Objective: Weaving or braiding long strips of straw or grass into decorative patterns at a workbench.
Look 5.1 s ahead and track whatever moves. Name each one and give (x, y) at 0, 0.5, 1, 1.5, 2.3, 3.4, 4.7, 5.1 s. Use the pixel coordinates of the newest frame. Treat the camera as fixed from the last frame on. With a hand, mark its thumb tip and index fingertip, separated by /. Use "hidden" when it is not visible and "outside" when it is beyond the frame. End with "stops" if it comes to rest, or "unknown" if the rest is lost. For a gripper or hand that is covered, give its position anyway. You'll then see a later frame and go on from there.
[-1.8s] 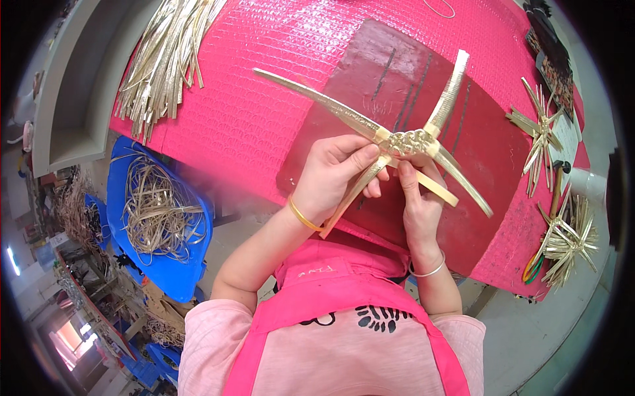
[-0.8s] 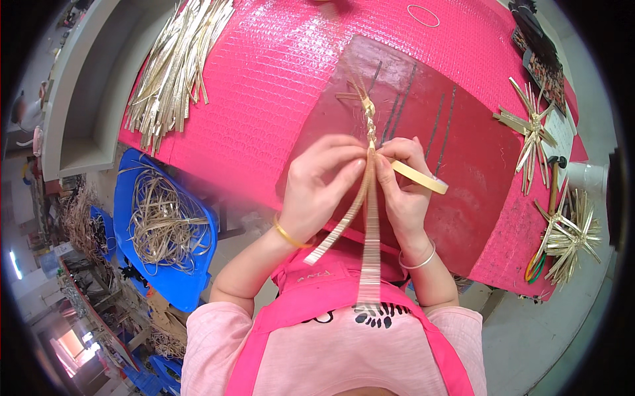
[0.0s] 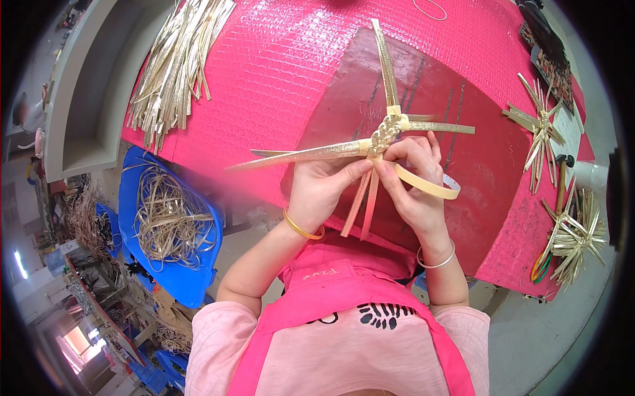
braided gold strip piece: (385, 135) (367, 120) (430, 143) (476, 153) (545, 122) (532, 124) stops
roll of yellowish tape: (429, 182) (439, 160) (461, 155) (446, 156) stops
gold strips for braiding: hidden hidden hidden hidden hidden hidden (304, 51) (345, 89)
left hand: (367, 165)/(369, 145) (363, 151)/(372, 143) (409, 170)/(410, 159) (444, 178)/(441, 176) (302, 110)/(313, 111) (207, 45)/(197, 43) (301, 44)/(303, 44) (330, 83)/(333, 74)
right hand: (379, 166)/(386, 163) (421, 135)/(415, 140) (427, 175)/(432, 155) (465, 165)/(458, 175) (542, 123)/(547, 130) (540, 124)/(544, 118) (348, 48)/(345, 52) (368, 86)/(365, 79)

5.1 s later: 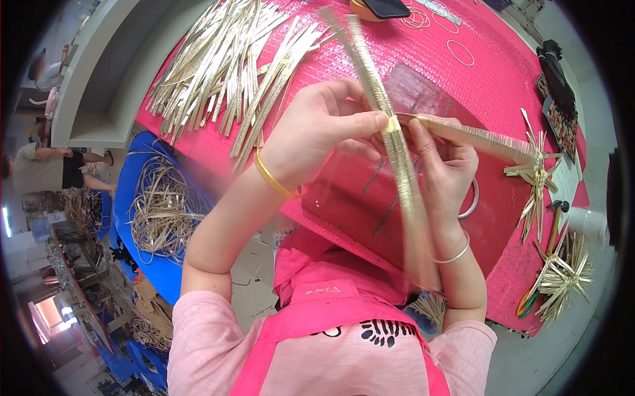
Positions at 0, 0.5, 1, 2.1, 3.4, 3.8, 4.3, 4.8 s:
gold strips for braiding: (395, 125) (392, 144) (394, 148) (404, 129) (411, 137) (401, 146) (408, 142) (410, 117)
left hand: (388, 118)/(387, 109) (381, 139)/(379, 128) (386, 142)/(382, 130) (396, 135)/(392, 128) (399, 142)/(398, 133) (384, 151)/(386, 151) (392, 162)/(395, 154) (407, 130)/(405, 133)
right hand: (413, 126)/(411, 119) (407, 152)/(401, 143) (406, 155)/(399, 150) (404, 143)/(399, 131) (416, 151)/(406, 148) (404, 159)/(401, 147) (413, 153)/(402, 147) (415, 149)/(414, 138)

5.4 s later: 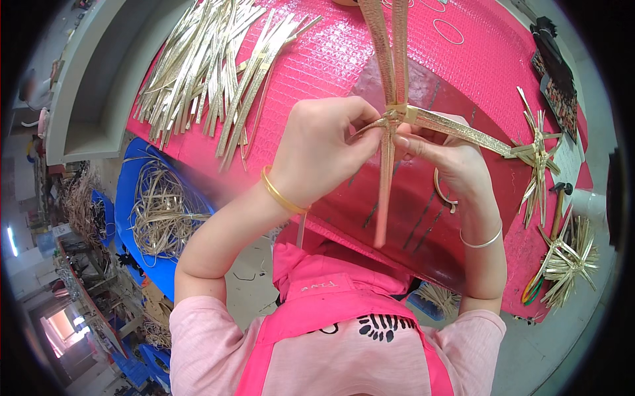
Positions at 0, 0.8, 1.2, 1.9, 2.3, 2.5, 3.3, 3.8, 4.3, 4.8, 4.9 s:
gold strips for braiding: (395, 116) (380, 128) (382, 119) (388, 112) (385, 128) (400, 131) (394, 126) (381, 120) (381, 114) stops
left hand: (378, 131)/(374, 123) (362, 139)/(364, 134) (361, 139)/(363, 130) (381, 114)/(383, 120) (382, 137)/(380, 141) (396, 152)/(395, 155) (380, 138)/(371, 137) (376, 135)/(382, 142) (365, 140)/(365, 131) (355, 134)/(351, 125) (362, 144)/(360, 137)
right hand: (400, 142)/(395, 128) (383, 142)/(378, 126) (386, 143)/(374, 138) (391, 131)/(389, 126) (391, 133)/(389, 129) (408, 105)/(389, 119) (399, 144)/(399, 138) (386, 138)/(382, 125) (392, 138)/(383, 133) stops

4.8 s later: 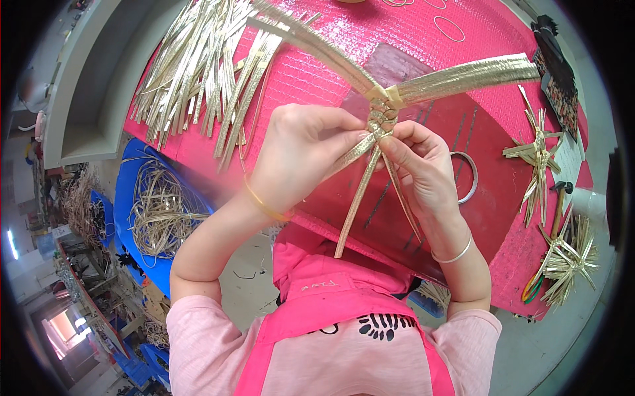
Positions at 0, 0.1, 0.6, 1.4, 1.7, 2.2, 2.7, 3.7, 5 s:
roll of yellowish tape: (457, 177) (457, 177) (457, 177) (457, 177) (457, 177) (468, 160) (456, 173) (455, 196) (441, 206)
gold strips for braiding: (382, 114) (384, 115) (385, 103) (402, 126) (394, 122) (393, 138) (420, 182) (403, 136) (417, 168)
left hand: (355, 135)/(351, 125) (362, 145)/(360, 138) (373, 107)/(376, 117) (393, 152)/(391, 151) (387, 148)/(382, 150) (386, 161)/(384, 165) (410, 206)/(413, 207) (395, 160)/(405, 155) (378, 173)/(393, 165)
right hand: (390, 138)/(382, 133) (391, 137)/(384, 132) (394, 131)/(394, 123) (409, 110)/(410, 118) (400, 139)/(400, 146) (447, 172)/(452, 167) (451, 167)/(457, 155) (405, 163)/(409, 165) (403, 189)/(399, 178)

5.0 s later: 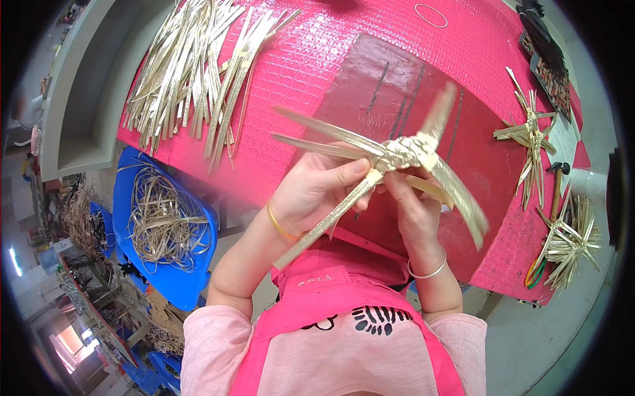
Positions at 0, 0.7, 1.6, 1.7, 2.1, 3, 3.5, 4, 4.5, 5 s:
roll of yellowish tape: (429, 190) (424, 186) (452, 207) (459, 182) (428, 121) (431, 178) (425, 171) (427, 178) (439, 193) (435, 188)
gold strips for braiding: (402, 153) (366, 142) (360, 106) (360, 106) (378, 133) (386, 134) (385, 136) (399, 155) (377, 135) (389, 128)
left hand: (359, 160)/(375, 152) (358, 156)/(361, 146) (379, 177)/(379, 175) (339, 131)/(331, 134) (368, 144)/(377, 155) (363, 153)/(374, 152) (367, 160)/(377, 154) (380, 163)/(379, 141) (376, 149)/(388, 136) (376, 177)/(379, 153)
right hand: (389, 175)/(384, 165) (374, 157)/(385, 158) (412, 180)/(413, 179) (418, 142)/(418, 155) (370, 123)/(385, 118) (385, 161)/(387, 173) (375, 159)/(376, 173) (392, 161)/(388, 159) (396, 173)/(398, 162) (384, 167)/(393, 162)

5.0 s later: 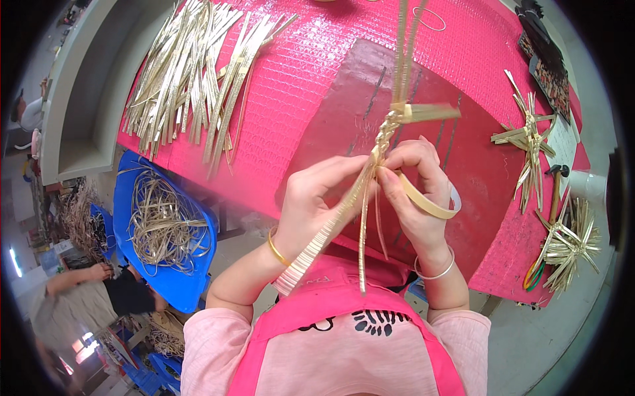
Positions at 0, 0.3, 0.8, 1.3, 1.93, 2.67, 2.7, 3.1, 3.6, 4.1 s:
roll of yellowish tape: (431, 195) (437, 187) (463, 177) (569, 199) (472, 154) stops
gold strips for braiding: (386, 134) (389, 140) (397, 128) (528, 134) stops
taped bundle of gold strips: hidden hidden (239, 64) (233, 60) (321, 135) (368, 105) (361, 100) (355, 120) (366, 119) (364, 118)
taped bundle of gold strips: hidden hidden hidden hidden (228, 64) (310, 83) (317, 87) (349, 111) (358, 113) (364, 117)
left hand: (372, 184)/(375, 159) (362, 171)/(371, 155) (385, 157)/(391, 147) (257, 58)/(249, 51) (340, 118)/(335, 119) (295, 75)/(302, 72) (312, 84)/(320, 81) (353, 107)/(354, 110) (358, 111)/(356, 114) (347, 130)/(349, 117)
right hand: (380, 173)/(389, 168) (388, 169)/(399, 164) (435, 153)/(430, 150) (559, 168)/(546, 174) (337, 140)/(344, 119) (385, 115)/(382, 107) (382, 108)/(380, 99) (382, 117)/(372, 114) (377, 124)/(378, 114) (381, 125)/(367, 118)

